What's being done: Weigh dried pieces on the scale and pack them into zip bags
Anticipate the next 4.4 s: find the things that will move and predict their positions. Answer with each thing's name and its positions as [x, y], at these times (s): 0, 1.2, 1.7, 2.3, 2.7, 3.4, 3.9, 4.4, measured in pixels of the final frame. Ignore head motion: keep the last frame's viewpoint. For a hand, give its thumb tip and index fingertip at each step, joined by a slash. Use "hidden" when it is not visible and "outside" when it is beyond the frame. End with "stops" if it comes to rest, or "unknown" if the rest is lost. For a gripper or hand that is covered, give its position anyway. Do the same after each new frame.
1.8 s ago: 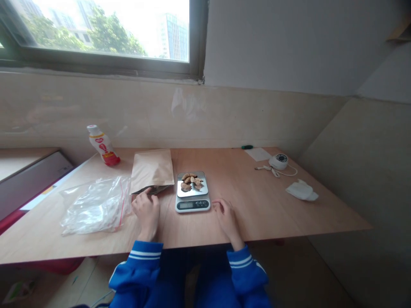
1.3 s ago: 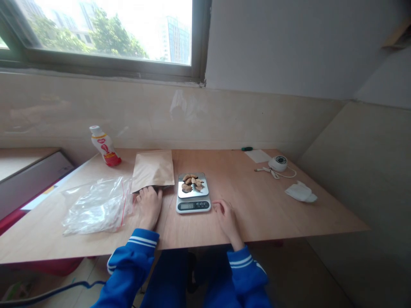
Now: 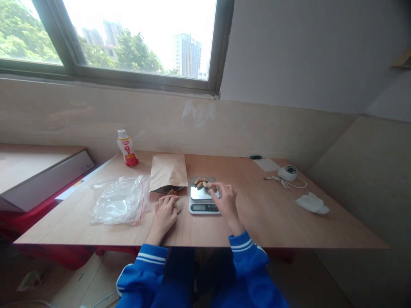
clear zip bag with red seal: hidden hidden hidden hidden hidden [119, 210] [193, 196] [171, 187]
small brown dried slice: [208, 187] [237, 205] stops
bunch of pale dried slices: [176, 204] [203, 191] stops
left hand: [172, 208]/[180, 199] [199, 194]/[199, 188] [198, 194]/[198, 190] [175, 201]/[178, 199] [127, 206]/[131, 201] [129, 207]/[127, 201] [186, 218]/[187, 204] [175, 199]/[176, 196]
right hand: [213, 191]/[212, 188] [240, 206]/[238, 204] [242, 206]/[240, 203] [242, 206]/[240, 203] [241, 207]/[240, 203] [241, 206]/[239, 203] [200, 209]/[198, 205] [207, 195]/[204, 189]

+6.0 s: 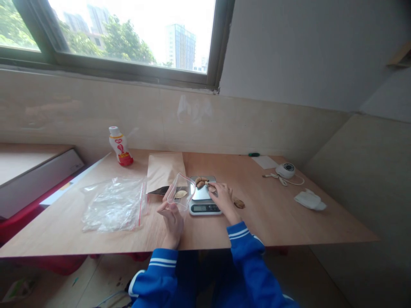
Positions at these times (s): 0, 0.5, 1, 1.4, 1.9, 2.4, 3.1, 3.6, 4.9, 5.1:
clear zip bag with red seal: hidden [178, 193] [179, 194] [181, 195] [179, 195] [178, 195] [196, 203] [209, 212] [208, 224] [185, 222]
handful of tan dried slices: [212, 188] [263, 157] hidden hidden hidden hidden hidden hidden hidden hidden
handful of brown dried slices: [201, 182] [201, 182] [201, 182] [201, 181] [207, 179] [181, 187] hidden hidden hidden hidden
right hand: [210, 191]/[208, 186] [269, 163]/[275, 161] [208, 182]/[203, 173] [199, 184]/[199, 178] [207, 180]/[212, 176] [201, 191]/[208, 178] [213, 197]/[207, 188] [229, 199]/[227, 200] [251, 208]/[245, 206] [263, 206]/[254, 203]

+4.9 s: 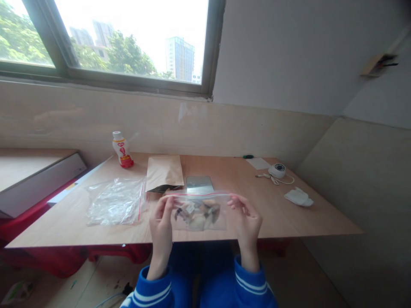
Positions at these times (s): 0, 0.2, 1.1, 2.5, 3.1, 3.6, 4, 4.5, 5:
clear zip bag with red seal: [199, 212] [180, 211] [197, 212] [208, 214] [205, 214] [204, 216] [206, 216] [206, 220] [205, 222]
left hand: [172, 198]/[178, 199] [161, 198]/[165, 201] [177, 201]/[177, 203] [189, 206]/[189, 209] [184, 207]/[187, 209] [191, 209]/[191, 209] [192, 208]/[191, 206] [195, 212]/[195, 210] [189, 214]/[186, 211]
right hand: [237, 198]/[232, 197] [247, 196]/[241, 196] [222, 199]/[217, 197] [230, 205]/[226, 204] [227, 206]/[224, 202] [225, 206]/[221, 207] [229, 206]/[223, 208] [225, 207]/[220, 206] [224, 207]/[220, 205]

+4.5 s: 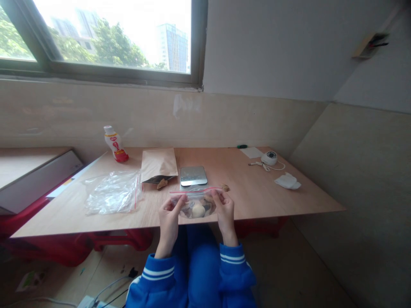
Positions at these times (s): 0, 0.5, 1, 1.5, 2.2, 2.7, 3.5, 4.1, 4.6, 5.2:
clear zip bag with red seal: [196, 204] [193, 205] [195, 205] [197, 199] [188, 200] [188, 202] [189, 204] [188, 206] [192, 208] [192, 209]
left hand: [185, 197]/[185, 196] [178, 198]/[176, 196] [182, 200]/[179, 197] [186, 194]/[184, 194] [177, 195]/[177, 195] [177, 194]/[178, 198] [180, 197]/[179, 198] [177, 199]/[175, 205] [183, 203]/[182, 199] [186, 200]/[186, 199]
right hand: [213, 191]/[209, 191] [210, 190]/[208, 189] [213, 191]/[208, 185] [212, 188]/[209, 188] [202, 189]/[200, 188] [201, 191]/[200, 191] [200, 194]/[199, 189] [196, 196]/[196, 196] [202, 202]/[202, 195] [198, 200]/[197, 199]

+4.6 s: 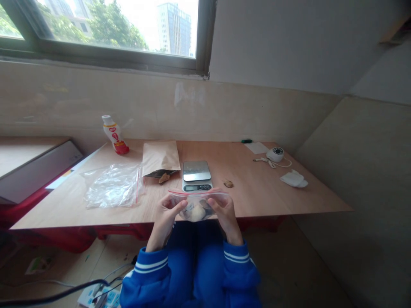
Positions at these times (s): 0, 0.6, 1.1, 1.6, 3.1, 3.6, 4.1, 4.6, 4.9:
clear zip bag with red seal: [196, 206] [197, 207] [195, 207] [189, 205] [201, 203] [192, 201] [213, 183] [225, 168] [225, 168]
left hand: [187, 200]/[186, 196] [191, 197]/[190, 196] [187, 198]/[188, 198] [184, 199]/[183, 192] [194, 194]/[199, 194] [172, 189]/[179, 190] [163, 188]/[170, 179] [150, 193]/[156, 190] [153, 193]/[158, 191]
right hand: [208, 200]/[207, 193] [203, 197]/[202, 197] [202, 197]/[200, 198] [190, 195]/[190, 193] [220, 188]/[210, 189] [216, 188]/[206, 188] [222, 186]/[229, 181] [236, 166]/[239, 165] [223, 184]/[222, 184]

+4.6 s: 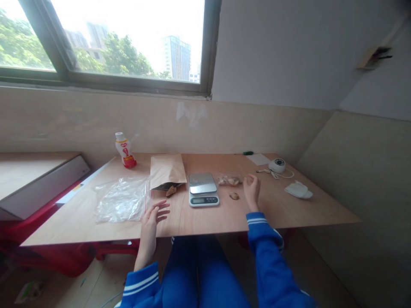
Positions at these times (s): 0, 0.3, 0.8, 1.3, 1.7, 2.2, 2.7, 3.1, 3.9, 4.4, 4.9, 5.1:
small brown dried slice: [234, 196] [233, 195] [207, 179] stops
orange-brown dried pieces: [171, 192] [171, 192] [171, 192] [173, 192] [200, 182] stops
cream and brown dried pieces: hidden hidden hidden hidden hidden hidden hidden hidden [175, 186] [175, 184] [193, 174] [197, 177]
left hand: [161, 205]/[166, 202] [163, 205]/[167, 204] [165, 208]/[167, 205] [172, 195]/[173, 187] [201, 186]/[199, 180] [170, 193]/[169, 186] [172, 187]/[168, 186] [175, 191]/[172, 185] [176, 191]/[173, 183] [176, 191]/[175, 184] [195, 179]/[195, 174] [196, 176]/[197, 173]
right hand: [241, 178]/[244, 176] [230, 196]/[229, 196] [213, 184]/[210, 181] [270, 202]/[262, 198] [269, 203]/[261, 200] [266, 204]/[261, 201] [259, 203]/[253, 200] [258, 203]/[253, 200] [261, 204]/[255, 202] [262, 204]/[256, 201] [260, 204]/[255, 202] [258, 204]/[253, 202]

